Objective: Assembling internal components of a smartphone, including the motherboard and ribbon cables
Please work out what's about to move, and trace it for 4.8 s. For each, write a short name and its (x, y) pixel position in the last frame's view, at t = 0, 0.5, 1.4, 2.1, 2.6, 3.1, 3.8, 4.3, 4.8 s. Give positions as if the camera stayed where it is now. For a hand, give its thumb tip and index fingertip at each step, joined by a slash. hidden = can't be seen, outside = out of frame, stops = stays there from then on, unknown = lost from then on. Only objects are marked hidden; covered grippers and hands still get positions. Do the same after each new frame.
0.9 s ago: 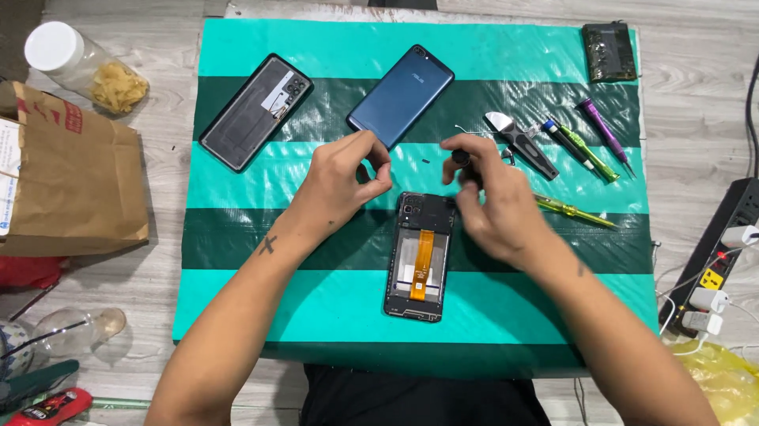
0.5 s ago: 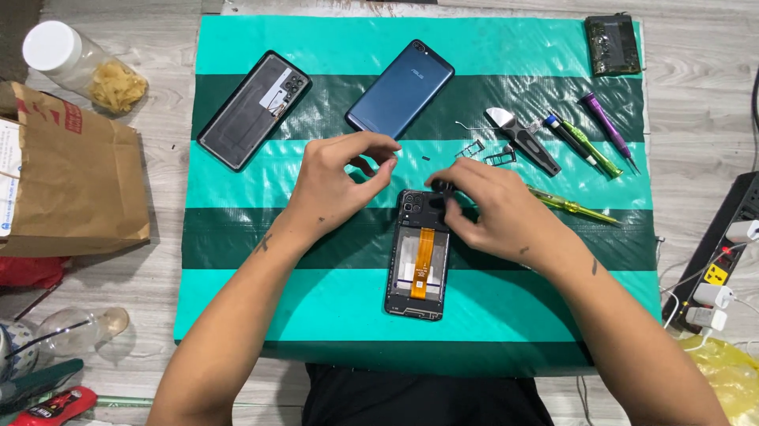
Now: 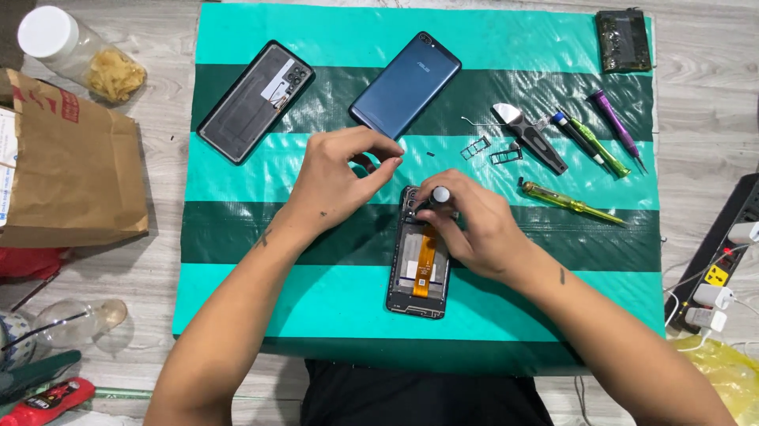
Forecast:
black precision screwdriver: (434, 200) (426, 199) (427, 192) (430, 186) (429, 185) (432, 180) hidden hidden hidden
right hand: (422, 211)/(421, 199) (410, 209)/(414, 197) (420, 203)/(407, 191) (426, 194)/(423, 161) (426, 193)/(422, 158) (433, 185)/(430, 149) (422, 210)/(389, 206) (401, 219)/(376, 211) (397, 226)/(381, 213)

